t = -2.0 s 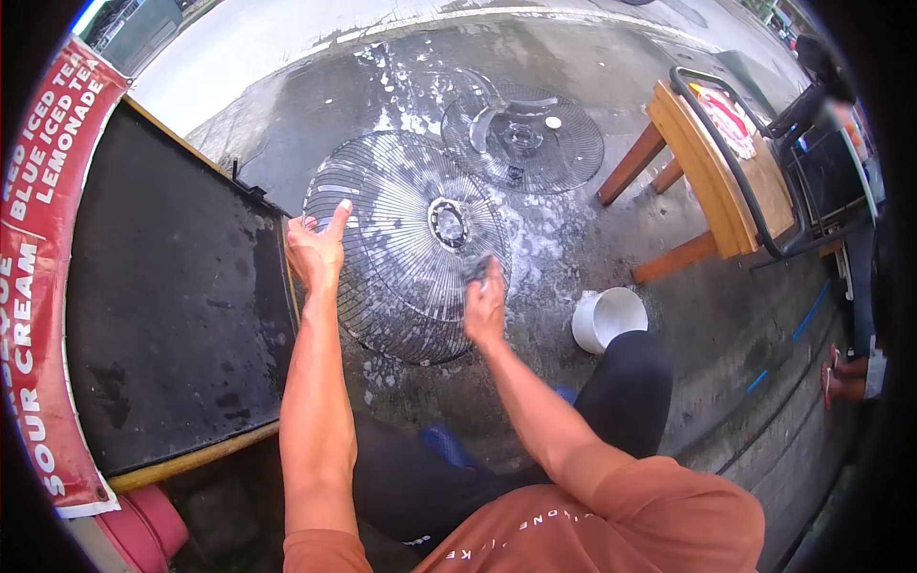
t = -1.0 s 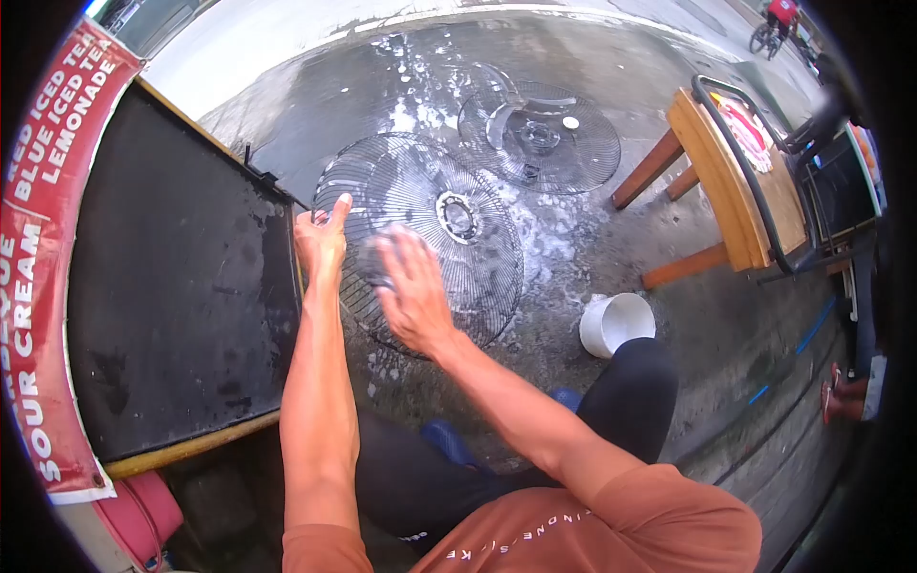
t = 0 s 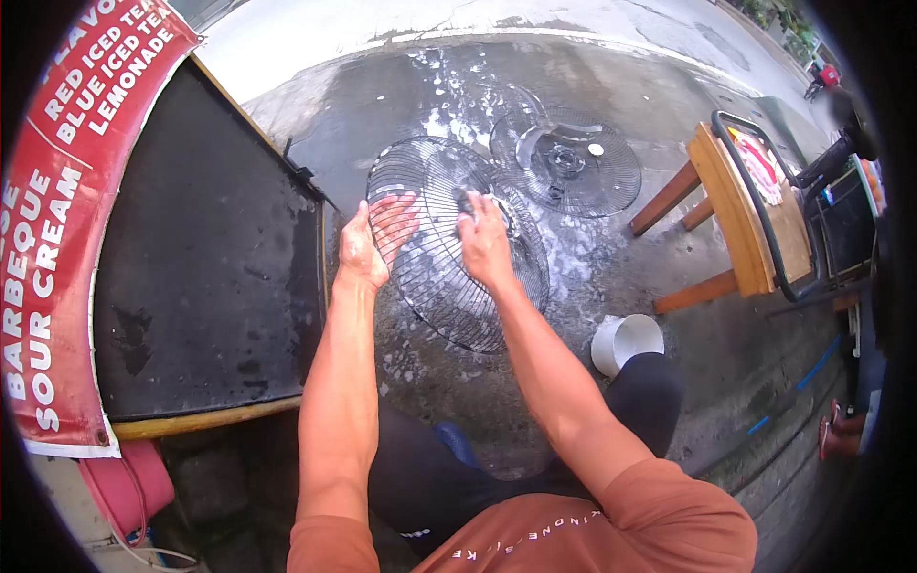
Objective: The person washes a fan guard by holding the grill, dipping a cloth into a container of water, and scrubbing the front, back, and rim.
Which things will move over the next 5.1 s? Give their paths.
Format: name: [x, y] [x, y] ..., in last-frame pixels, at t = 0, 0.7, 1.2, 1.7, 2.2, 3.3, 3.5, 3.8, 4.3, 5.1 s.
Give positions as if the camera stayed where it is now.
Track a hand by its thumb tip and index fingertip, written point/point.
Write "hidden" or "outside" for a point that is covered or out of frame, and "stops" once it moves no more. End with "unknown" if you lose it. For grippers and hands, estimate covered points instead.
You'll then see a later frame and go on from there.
black wire fan guard: [456, 244] [455, 244] [460, 240] [469, 246] [471, 247] [477, 244] [474, 243] [473, 237] [474, 241] [469, 253]
dark gray scrubbing cloth: [467, 203] [477, 204] [511, 208] [522, 208] [403, 205] [443, 182] [461, 183] [381, 224] [412, 290] [397, 236]
left hand: [362, 199]/[397, 198] [384, 196]/[395, 208] [377, 186]/[396, 207] [401, 177]/[407, 195] [372, 186]/[394, 193] [356, 172]/[422, 178] [366, 169]/[428, 173] [358, 183]/[404, 181] [401, 183]/[428, 178] [393, 192]/[405, 165]
right hand: [456, 217]/[461, 192] [473, 215]/[479, 196] [507, 205]/[513, 207] [527, 198]/[530, 209] [403, 228]/[405, 200] [447, 201]/[453, 176] [466, 199]/[474, 181] [392, 256]/[393, 212] [424, 319]/[422, 288] [400, 271]/[410, 227]

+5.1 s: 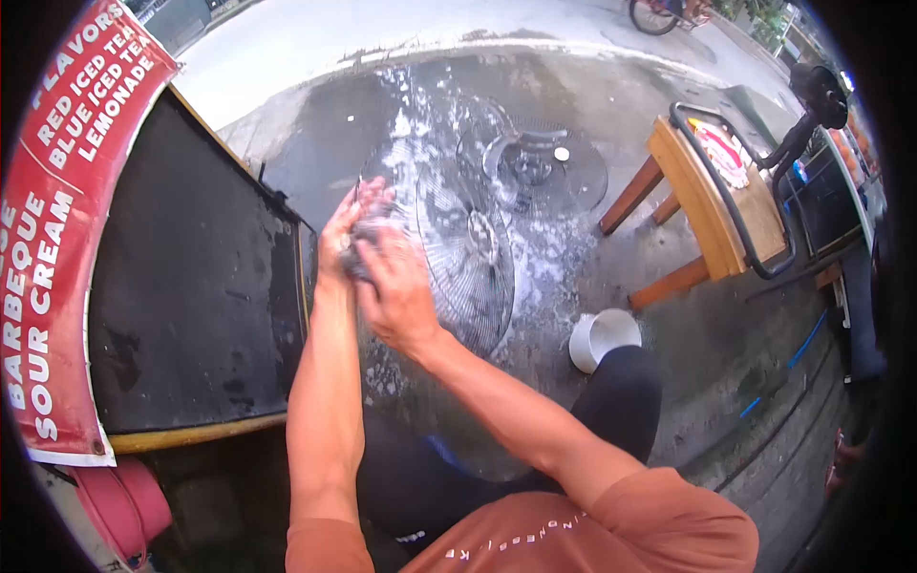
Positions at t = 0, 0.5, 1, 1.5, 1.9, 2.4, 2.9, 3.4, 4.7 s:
black wire fan guard: [436, 261] [425, 254] [417, 254] [408, 257] [406, 254] [409, 253] [428, 265] [417, 270] [433, 253]
dark gray scrubbing cloth: [365, 248] [381, 330] [420, 221] [419, 205] [345, 238] [458, 214] [360, 232] [455, 236] [362, 221]
left hand: [360, 207]/[371, 182] [344, 212]/[353, 198] [335, 222]/[352, 227] [311, 210]/[344, 216] [309, 218]/[344, 219] [319, 207]/[348, 210] [330, 210]/[348, 222] [325, 220]/[336, 244] [323, 212]/[344, 209]
right hand: [370, 280]/[376, 238] [398, 354]/[381, 321] [418, 233]/[420, 227] [419, 215]/[415, 216] [352, 258]/[355, 225] [451, 213]/[462, 216] [361, 236]/[374, 214] [456, 241]/[464, 234] [370, 248]/[369, 209]

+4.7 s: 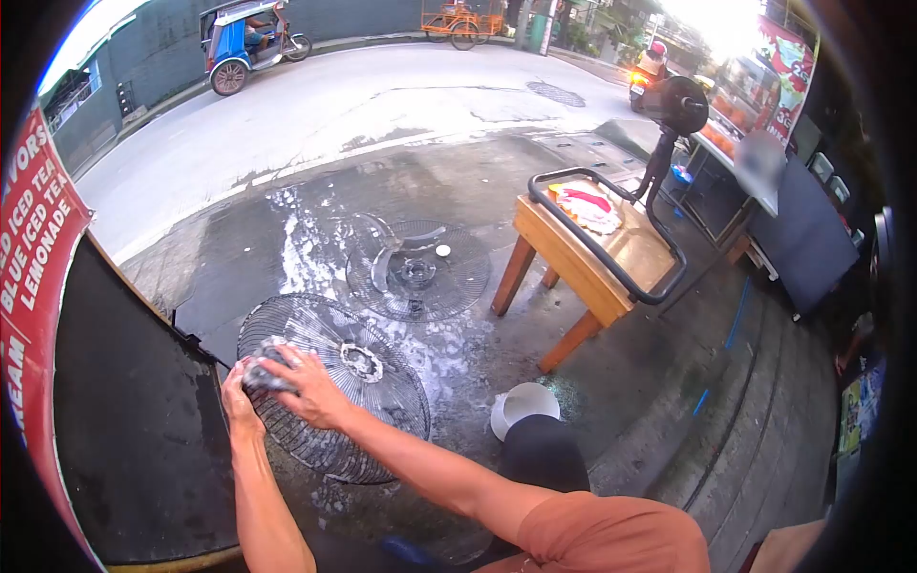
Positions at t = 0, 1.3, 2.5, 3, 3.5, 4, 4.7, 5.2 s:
dark gray scrubbing cloth: [265, 368] [243, 384] [256, 360] [344, 363] [264, 349] [349, 371] [283, 379] [351, 360]
left hand: [232, 362]/[249, 356] [221, 360]/[244, 355] [236, 353]/[267, 341] [244, 360]/[252, 379] [244, 364]/[254, 377] [240, 369]/[248, 384] [256, 360]/[269, 365] [255, 361]/[265, 377]
right hand: [277, 391]/[268, 357] [248, 407]/[249, 367] [245, 372]/[256, 347] [342, 369]/[345, 353] [280, 360]/[276, 335] [340, 373]/[356, 366] [282, 384]/[279, 362] [344, 364]/[345, 348]

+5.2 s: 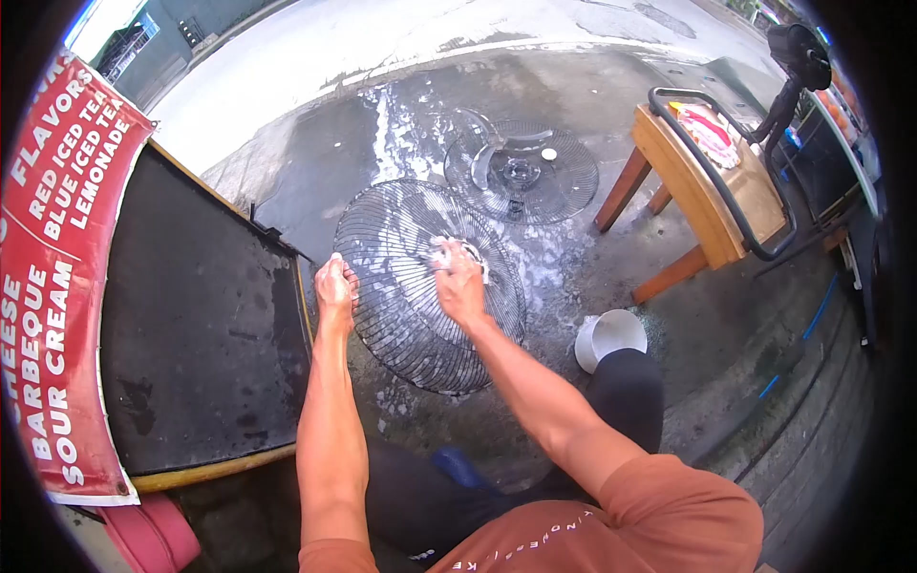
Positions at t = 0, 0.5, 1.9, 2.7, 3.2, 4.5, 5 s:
dark gray scrubbing cloth: [443, 255] [446, 262] [354, 277] [479, 287] [402, 240] [477, 247] [341, 268]
left hand: [335, 251]/[345, 268] [332, 253]/[344, 271] [323, 252]/[334, 266] [349, 250]/[328, 277] [358, 249]/[337, 272] [352, 231]/[363, 240] [303, 244]/[342, 235]
right hand: [434, 258]/[438, 241] [441, 266]/[445, 247] [361, 287]/[368, 250] [472, 290]/[480, 274] [403, 247]/[403, 228] [477, 237]/[485, 248] [337, 290]/[338, 244]

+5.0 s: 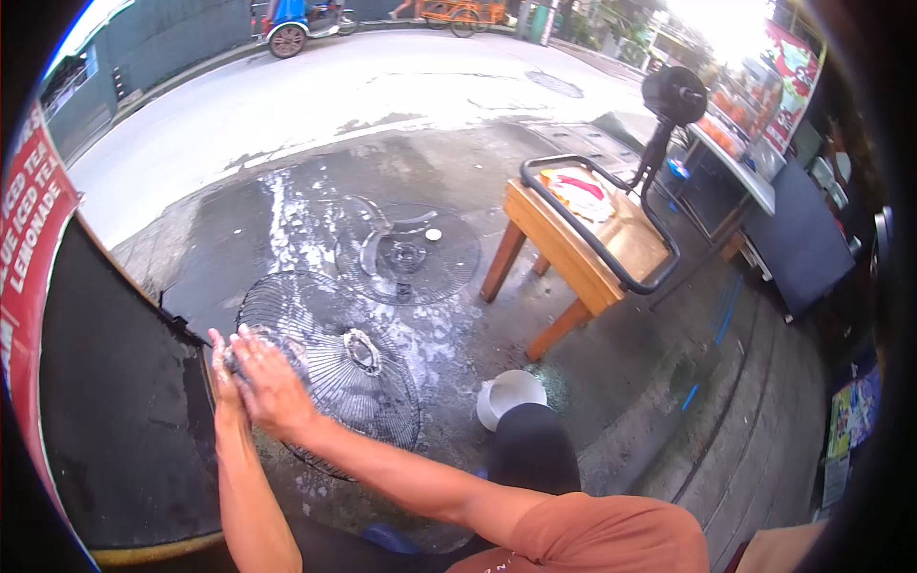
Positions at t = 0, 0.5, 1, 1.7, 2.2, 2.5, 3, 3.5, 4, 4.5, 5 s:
black wire fan guard: [330, 372] [323, 371] [313, 377] [305, 381] [302, 381] [307, 377] [306, 375] [298, 381] [297, 381] [292, 377] [299, 373]
dark gray scrubbing cloth: [244, 358] [245, 350] [352, 337] [293, 335] [321, 351] [247, 372] [348, 359] [314, 345] [314, 354] [277, 388] [351, 326]
left hand: [209, 336]/[243, 327] [220, 325]/[256, 314] [244, 331]/[254, 333] [225, 329]/[246, 341] [220, 341]/[228, 356] [221, 338]/[230, 355] [223, 336]/[239, 343] [216, 338]/[232, 345] [209, 344]/[224, 364] [240, 347]/[214, 371] [243, 345]/[216, 369]
right hand: [243, 379]/[239, 337] [254, 363]/[262, 324] [346, 343]/[355, 330] [288, 346]/[303, 330] [316, 357]/[327, 333] [250, 398]/[244, 357] [341, 363]/[344, 357] [301, 342]/[315, 335] [305, 365]/[308, 339] [281, 412]/[277, 374] [338, 331]/[352, 318]

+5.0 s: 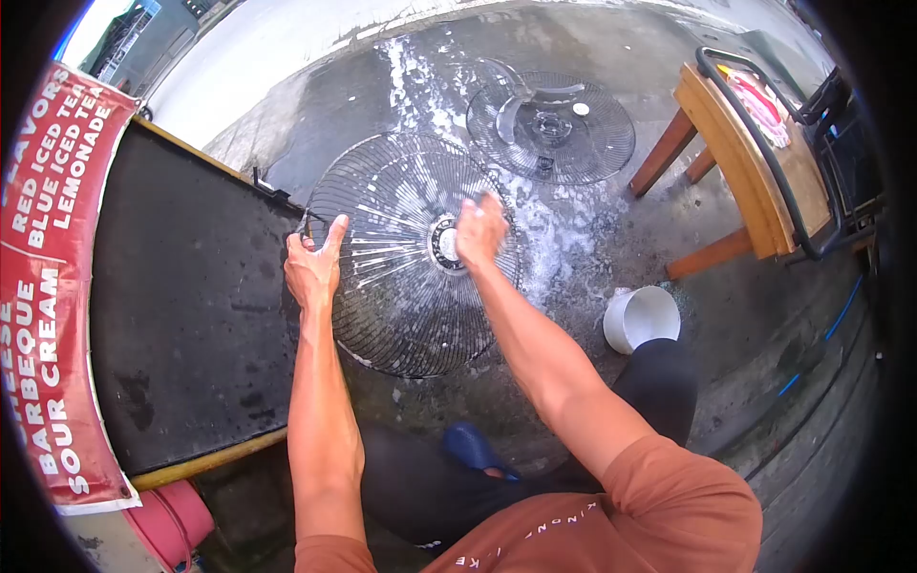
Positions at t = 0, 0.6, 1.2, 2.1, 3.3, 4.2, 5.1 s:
dark gray scrubbing cloth: [483, 201] [495, 178] [363, 277] [364, 271] [364, 173] [381, 149] [350, 176]
left hand: [344, 221]/[310, 249] [351, 214]/[315, 239] [349, 215]/[314, 240] [329, 216]/[313, 247] [330, 195]/[341, 215] [318, 208]/[326, 229] [308, 216]/[322, 222]
right hand: [467, 205]/[485, 191] [493, 183]/[503, 170] [357, 317]/[356, 267] [365, 308]/[360, 263] [382, 183]/[357, 163] [373, 147]/[382, 149] [340, 181]/[368, 172]

